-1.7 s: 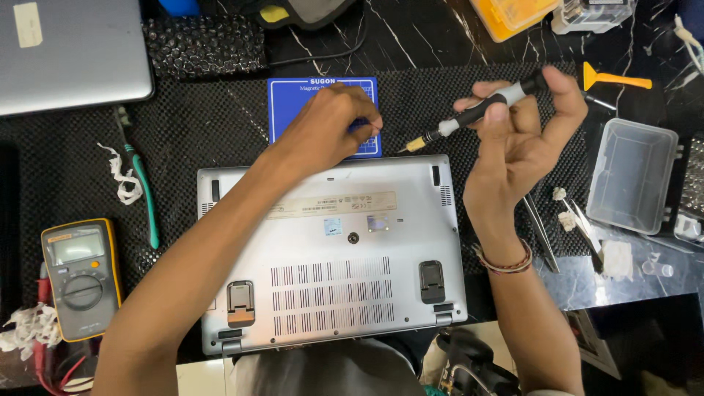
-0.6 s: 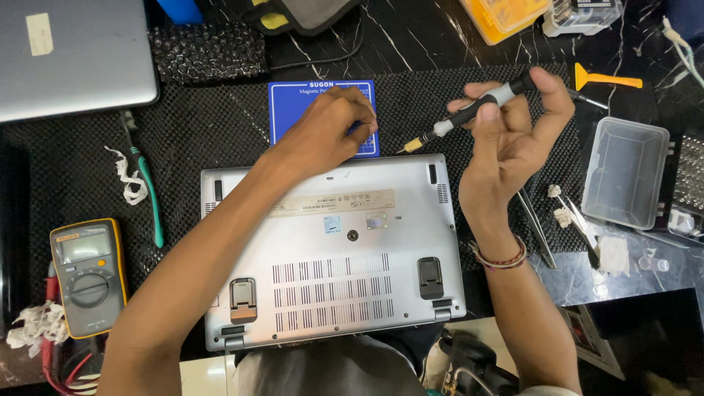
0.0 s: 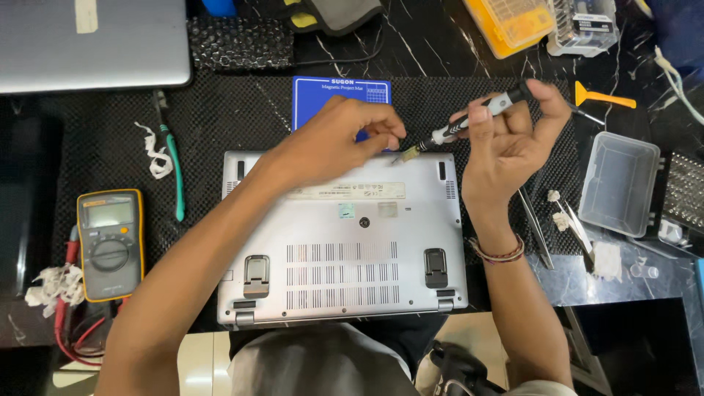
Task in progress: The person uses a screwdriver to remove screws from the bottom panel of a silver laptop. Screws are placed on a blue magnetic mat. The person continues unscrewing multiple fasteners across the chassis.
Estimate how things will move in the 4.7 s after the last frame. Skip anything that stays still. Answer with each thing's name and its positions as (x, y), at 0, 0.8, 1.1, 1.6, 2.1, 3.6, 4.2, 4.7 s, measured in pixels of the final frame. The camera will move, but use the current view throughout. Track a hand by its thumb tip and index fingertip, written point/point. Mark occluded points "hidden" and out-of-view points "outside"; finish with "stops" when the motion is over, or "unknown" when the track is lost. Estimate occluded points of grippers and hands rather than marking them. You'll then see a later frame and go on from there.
black and gray precision screwdriver: (466, 122) (297, 177) (214, 182) (206, 174) (197, 179) (194, 176) (182, 183) (175, 189)
left hand: (390, 137)/(402, 144) (231, 171)/(271, 172) (157, 168)/(217, 166) (167, 164)/(230, 162) (168, 158)/(230, 167) (246, 194)/(209, 165) (222, 202)/(193, 165) (231, 206)/(187, 168)
right hand: (481, 107)/(529, 89) (293, 170)/(332, 137) (216, 176)/(242, 150) (209, 174)/(222, 142) (199, 196)/(207, 158) (176, 202)/(169, 177) (156, 211)/(154, 187) (145, 199)/(144, 192)

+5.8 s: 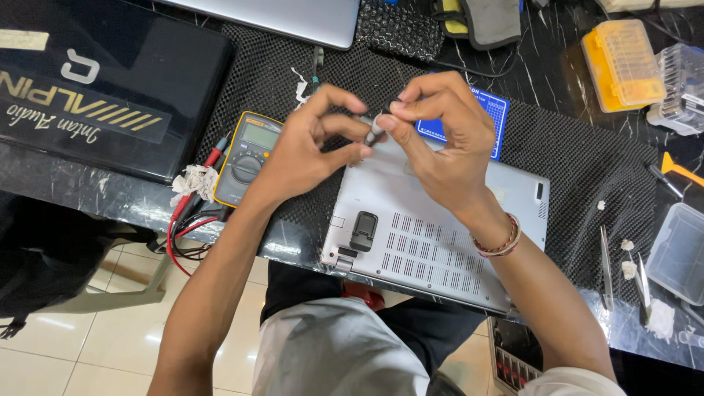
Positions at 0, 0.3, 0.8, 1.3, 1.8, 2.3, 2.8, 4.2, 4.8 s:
black and gray precision screwdriver: (378, 128) (370, 129) (373, 124) (411, 113) (477, 120) (585, 128) (604, 129) (616, 132) (615, 133)
tiny laptop screw: hidden hidden hidden (366, 154) (403, 158) hidden hidden hidden hidden
left hand: (371, 153)/(358, 114) (369, 154)/(369, 114) (361, 162)/(354, 107) (365, 167)/(360, 130) (395, 163)/(394, 160) (477, 147)/(483, 153) (483, 123)/(486, 132) (475, 133)/(497, 138) (480, 135)/(498, 138)
right hand: (383, 114)/(398, 115) (374, 120)/(389, 120) (373, 130)/(386, 102) (431, 109)/(466, 89) (500, 113)/(546, 99) (608, 128)/(663, 121) (618, 133)/(672, 131) (625, 138)/(683, 137) (626, 138)/(681, 139)

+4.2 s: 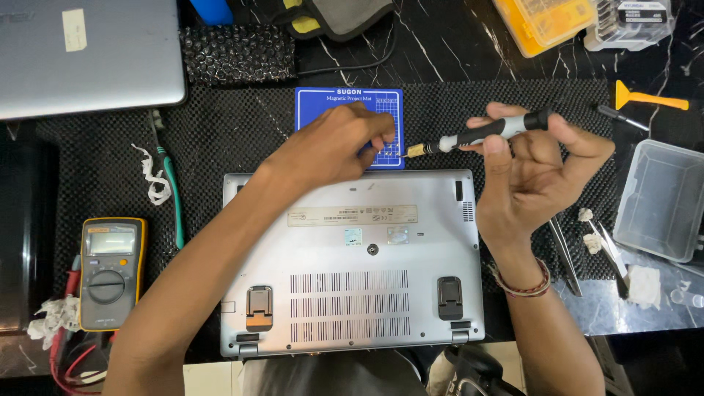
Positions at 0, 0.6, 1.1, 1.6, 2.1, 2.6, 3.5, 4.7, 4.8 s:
black and gray precision screwdriver: (477, 134) (476, 136) (476, 136) (479, 138) (480, 138) (479, 138) (477, 139) (545, 142) (536, 145)
left hand: (357, 148)/(382, 147) (364, 148)/(383, 147) (377, 156)/(390, 147) (387, 152)/(397, 143) (383, 143)/(392, 137) (386, 143)/(395, 137) (378, 139)/(391, 133) (466, 155)/(475, 155) (466, 155)/(474, 155)
right hand: (494, 136)/(552, 128) (493, 137)/(550, 130) (493, 139)/(548, 133) (495, 139)/(551, 132) (497, 138)/(549, 133) (496, 140)/(552, 134) (494, 141)/(547, 135) (555, 126)/(610, 109) (542, 132)/(594, 113)

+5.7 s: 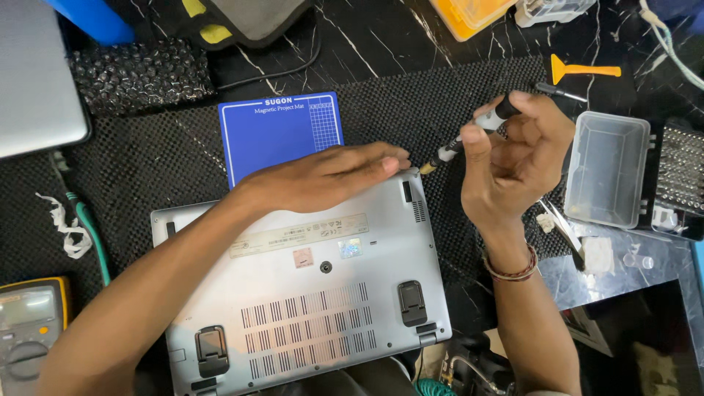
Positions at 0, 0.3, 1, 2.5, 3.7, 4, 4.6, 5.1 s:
black and gray precision screwdriver: (469, 136) (461, 142) (452, 152) (450, 149) (457, 148) (464, 152) (461, 143) (465, 141)
left hand: (394, 163)/(412, 158) (394, 164)/(412, 158) (402, 192)/(439, 148) (388, 159)/(407, 124) (385, 170)/(411, 134) (398, 180)/(425, 144) (395, 180)/(431, 127) (393, 172)/(422, 131)
right hand: (474, 123)/(519, 99) (474, 135)/(507, 116) (436, 156)/(490, 130) (483, 135)/(475, 114) (472, 147)/(485, 113) (504, 135)/(497, 116) (445, 135)/(521, 92) (448, 137)/(510, 104)

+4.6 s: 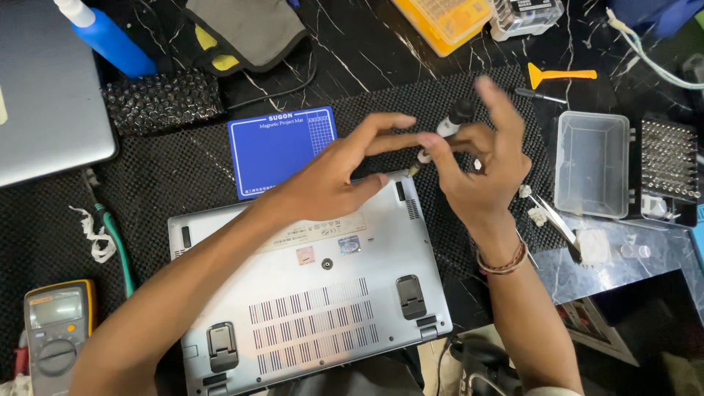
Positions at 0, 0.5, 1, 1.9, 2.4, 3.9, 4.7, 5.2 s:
black and gray precision screwdriver: (439, 139) (442, 136) (443, 131) (437, 134) (441, 134) (444, 129) (465, 122) (451, 126)
left hand: (383, 175)/(410, 126) (380, 168)/(402, 130) (385, 170)/(397, 136) (385, 179)/(397, 144) (385, 180)/(396, 148) (384, 185)/(401, 153) (387, 187)/(399, 157) (386, 187)/(399, 160)
right hand: (425, 134)/(483, 89) (428, 135)/(475, 100) (441, 125)/(472, 87) (440, 133)/(464, 98) (440, 128)/(475, 97) (451, 123)/(472, 83) (474, 116)/(513, 78) (455, 120)/(488, 84)

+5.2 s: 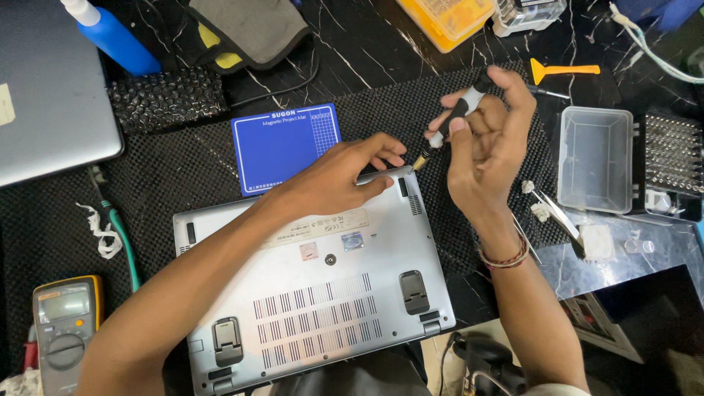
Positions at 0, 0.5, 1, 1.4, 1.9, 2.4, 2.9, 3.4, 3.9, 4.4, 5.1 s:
black and gray precision screwdriver: (453, 120) (456, 119) (455, 120) (449, 125) (441, 121) (444, 123) (472, 114) (457, 114) (417, 125) (407, 128) (406, 129)
tiny laptop screw: hidden hidden hidden hidden hidden hidden (409, 163) (386, 159) hidden hidden hidden
left hand: (389, 182)/(402, 155) (390, 182)/(402, 155) (390, 182)/(403, 157) (397, 179)/(413, 154) (398, 181)/(412, 152) (398, 182)/(413, 153) (407, 182)/(409, 151) (389, 165)/(388, 161) (327, 141)/(336, 142) (325, 143)/(334, 143) (304, 153)/(314, 156)
right hand: (457, 114)/(490, 77) (461, 115)/(494, 79) (459, 117)/(492, 80) (454, 122)/(478, 89) (433, 124)/(465, 77) (431, 120)/(471, 76) (471, 107)/(530, 69) (460, 110)/(520, 78) (426, 125)/(483, 111) (414, 127)/(464, 113) (412, 128)/(463, 115)

